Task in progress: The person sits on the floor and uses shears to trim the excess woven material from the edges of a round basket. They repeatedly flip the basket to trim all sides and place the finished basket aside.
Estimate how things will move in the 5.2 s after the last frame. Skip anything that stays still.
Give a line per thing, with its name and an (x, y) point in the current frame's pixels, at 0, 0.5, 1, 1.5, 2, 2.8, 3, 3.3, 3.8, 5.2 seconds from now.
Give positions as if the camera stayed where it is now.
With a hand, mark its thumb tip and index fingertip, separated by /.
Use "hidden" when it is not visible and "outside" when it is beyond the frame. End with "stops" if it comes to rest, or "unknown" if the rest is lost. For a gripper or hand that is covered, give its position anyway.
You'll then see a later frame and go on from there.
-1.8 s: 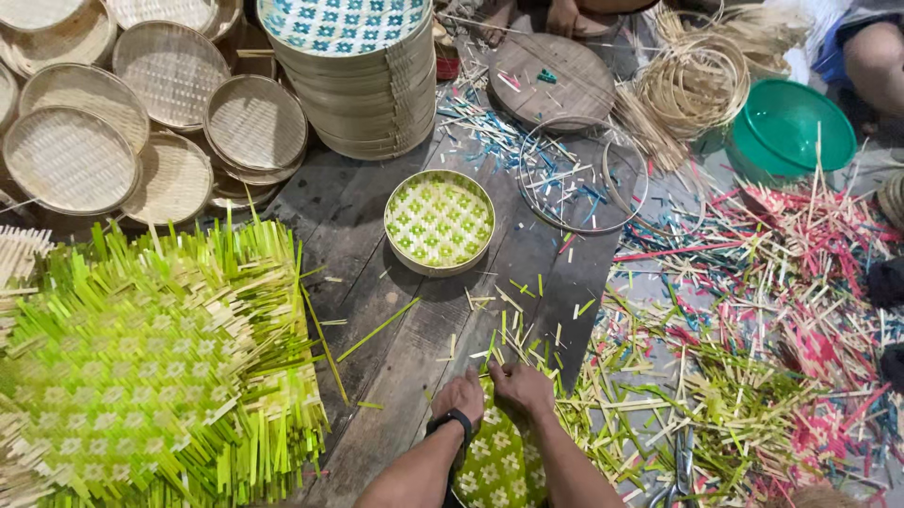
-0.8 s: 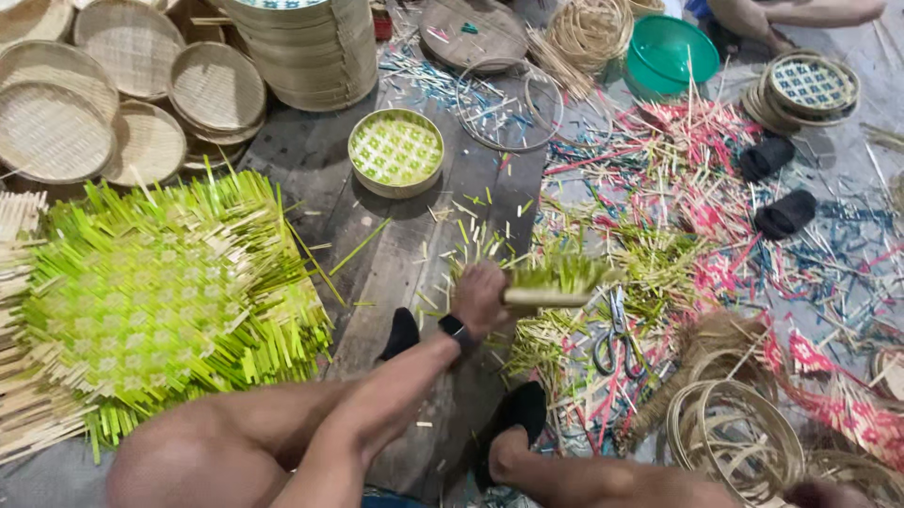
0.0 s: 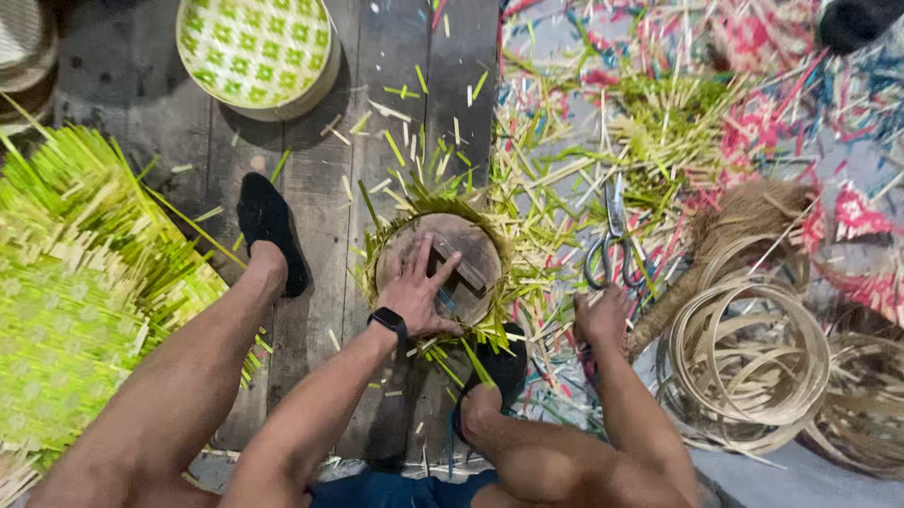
round green woven basket: (439, 271) (437, 263) (443, 247) (460, 264) (457, 266) (460, 271) (457, 270) (465, 275) (458, 282) (442, 279)
round wooden mold with handles: (439, 267) (434, 258) (442, 244) (460, 260) (457, 263) (461, 268) (457, 268) (465, 272) (458, 279) (442, 279)
metal shears: (616, 240) (607, 227) (600, 308) (539, 310) (538, 268) (529, 241) (546, 246) (527, 233) (520, 237) (516, 247)
left hand: (461, 334)/(461, 253) (471, 284)/(445, 225) (469, 270)/(423, 210) (491, 276)/(435, 231) (489, 278)/(432, 235) (482, 298)/(451, 229) (475, 306)/(460, 231) (472, 307)/(469, 234) (455, 294)/(481, 249) (481, 298)/(444, 255)
right hand: (581, 294)/(607, 284) (590, 270)/(621, 253) (576, 335)/(588, 339) (525, 332)/(543, 330) (538, 299)/(561, 289) (540, 268)/(560, 251) (557, 266)/(568, 252) (539, 262)/(559, 246) (540, 261)/(548, 242) (535, 264)/(541, 247)

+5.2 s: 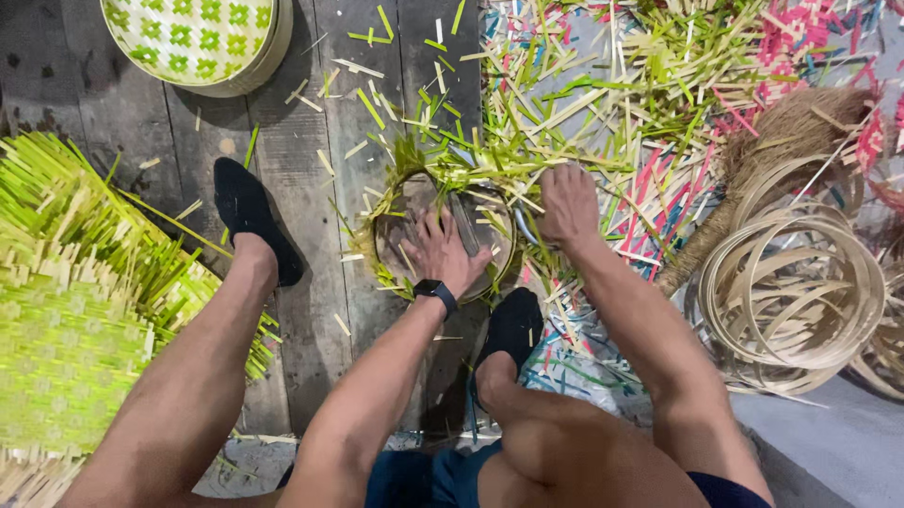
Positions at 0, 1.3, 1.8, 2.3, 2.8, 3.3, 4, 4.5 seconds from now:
metal shears: (517, 202) (535, 201) (534, 200) (544, 212) (518, 191) (515, 197) (645, 173) (645, 173)
left hand: (487, 254)/(443, 211) (448, 290)/(473, 233) (498, 250)/(442, 202) (488, 267)/(473, 202) (473, 287)/(490, 219) (452, 289)/(489, 244) (467, 176)/(462, 175) (480, 186)/(468, 176)
right hand: (547, 208)/(553, 188) (563, 196)/(560, 183) (566, 219)/(576, 196) (550, 214)/(574, 192) (552, 206)/(566, 192) (536, 216)/(557, 186) (571, 221)/(592, 206) (510, 232)/(514, 240)

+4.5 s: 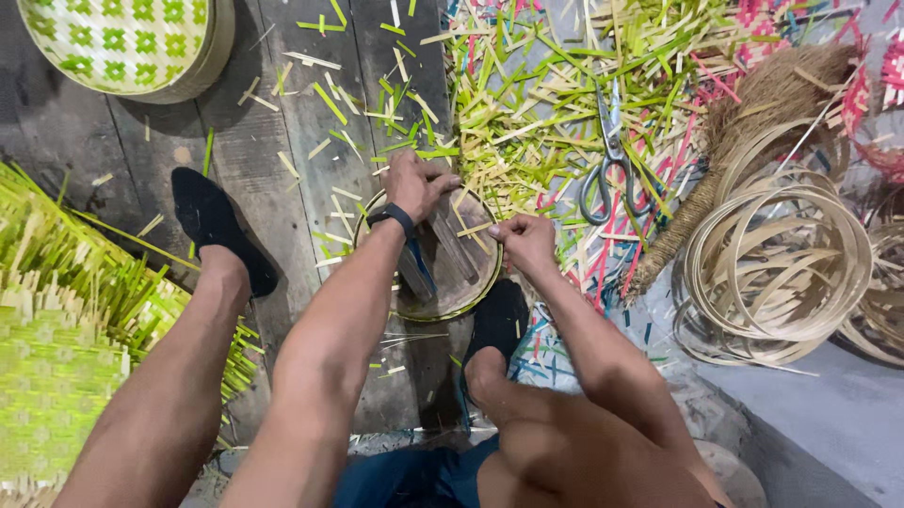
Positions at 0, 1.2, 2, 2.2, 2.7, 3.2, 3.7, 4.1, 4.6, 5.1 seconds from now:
round green woven basket: (429, 254) (437, 228) (442, 213) (452, 195) (403, 210) (389, 184) (340, 106) (350, 115) outside outside
round wooden mold with handles: (432, 254) (432, 231) (445, 226) (463, 214) (611, 210) (590, 237) (581, 237) (575, 226) stops
left hand: (457, 182)/(444, 173) (403, 272)/(396, 275) (414, 269)/(391, 255) (431, 251)/(405, 215) (324, 184)/(325, 182) (441, 251)/(442, 222) (324, 218)/(341, 193) (372, 218)/(371, 179) (238, 115)/(232, 85) (207, 91)/(192, 57)
right hand: (491, 228)/(497, 235) (503, 235)/(504, 240) (461, 246)/(502, 184) (461, 223)/(476, 197) (627, 201)/(617, 196) (565, 244)/(638, 212) (564, 245)/(632, 212) (561, 239)/(631, 206) (561, 240)/(631, 207) (563, 236)/(636, 202)

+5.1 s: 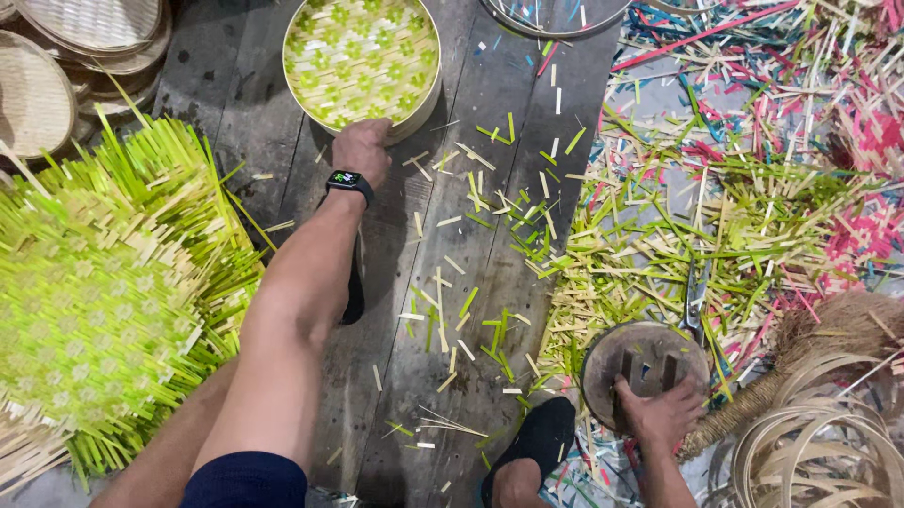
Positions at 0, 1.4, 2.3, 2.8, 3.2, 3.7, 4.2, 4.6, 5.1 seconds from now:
round green woven basket: (362, 59) (380, 86) stops
round wooden mold with handles: (646, 375) (480, 330) (480, 330) hidden hidden hidden hidden hidden hidden
green flower-patterned woven mat: (92, 317) (77, 331) (325, 244) (504, 310) (495, 313) (503, 298) (510, 311) stops
thin bamboo hoop: hidden hidden hidden hidden hidden outside outside (735, 381) (645, 345)
left hand: (384, 153)/(389, 128) (209, 344)/(154, 320) (337, 372)/(343, 335) (484, 365)/(472, 328) (465, 380)/(484, 314) (472, 389)/(515, 331) (502, 383)/(526, 323) (567, 239)/(594, 233) (604, 406)/(593, 373)
right hand: (617, 380)/(696, 377) (555, 394)/(560, 388) (596, 376)/(562, 365) (573, 353)/(571, 339) (569, 345)/(571, 335) (783, 436)/(812, 442) outside outside (595, 441)/(641, 385)

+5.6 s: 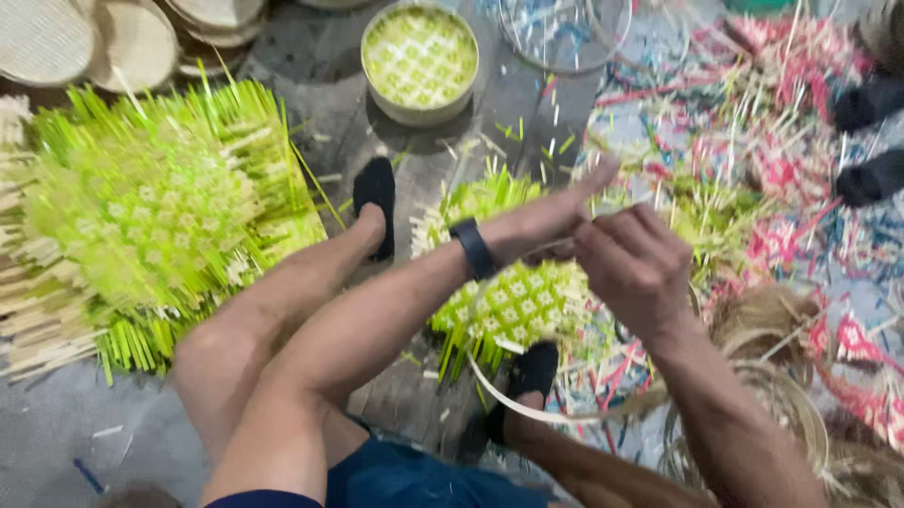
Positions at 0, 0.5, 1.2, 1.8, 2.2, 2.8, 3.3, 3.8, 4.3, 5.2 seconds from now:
green flower-patterned woven mat: (501, 282) (501, 282) (501, 282) (501, 282) (501, 282) (501, 282) (501, 282) (501, 282) (501, 282) (515, 238)
thin bamboo hoop: (579, 332) (619, 339) (583, 228) (561, 213) (539, 210) (504, 255) (504, 260) (506, 260) (502, 262) (514, 248)
left hand: (603, 169)/(557, 242) (569, 155)/(554, 220) (500, 127)/(493, 152) (477, 151)/(476, 173) (452, 170)/(460, 178) (446, 244)/(445, 237) (446, 247)/(448, 234) (446, 250)/(443, 240) (446, 244)/(440, 240) (518, 196)/(516, 197)
right hand: (585, 235)/(587, 241) (576, 226)/(571, 215) (727, 196)/(673, 207) (691, 214)/(645, 224) (618, 236)/(613, 230) (561, 276)/(564, 271) (563, 274)/(567, 269) (564, 273)/(567, 269) (561, 273)/(564, 272) (467, 297)/(476, 264)

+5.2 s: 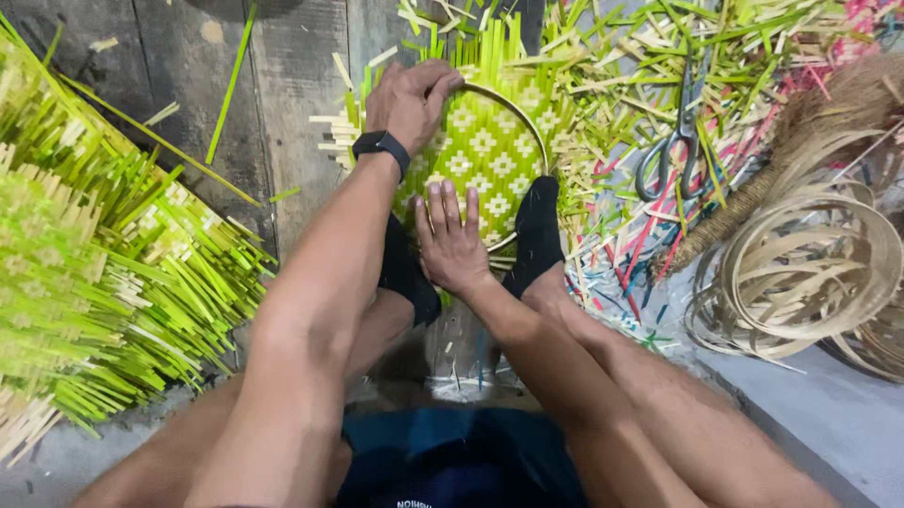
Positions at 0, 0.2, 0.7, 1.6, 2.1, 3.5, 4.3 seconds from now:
green flower-patterned woven mat: (463, 155) (464, 156) (457, 168) (456, 178) (453, 178) (450, 181) (447, 194)
thin bamboo hoop: (466, 167) (463, 171) (460, 170) (459, 179) (453, 175) (453, 177) (447, 186)
left hand: (452, 80)/(451, 77) (455, 82)/(455, 71) (452, 74)/(447, 82) (456, 80)/(441, 98) (452, 76)/(435, 96) (382, 101)/(375, 128) (371, 113)/(375, 140)
right hand: (421, 244)/(418, 202) (422, 239)/(414, 203) (480, 81)/(476, 80) (508, 118)/(520, 108) (514, 97)/(516, 111) (405, 82)/(433, 92) (435, 78)/(443, 87)

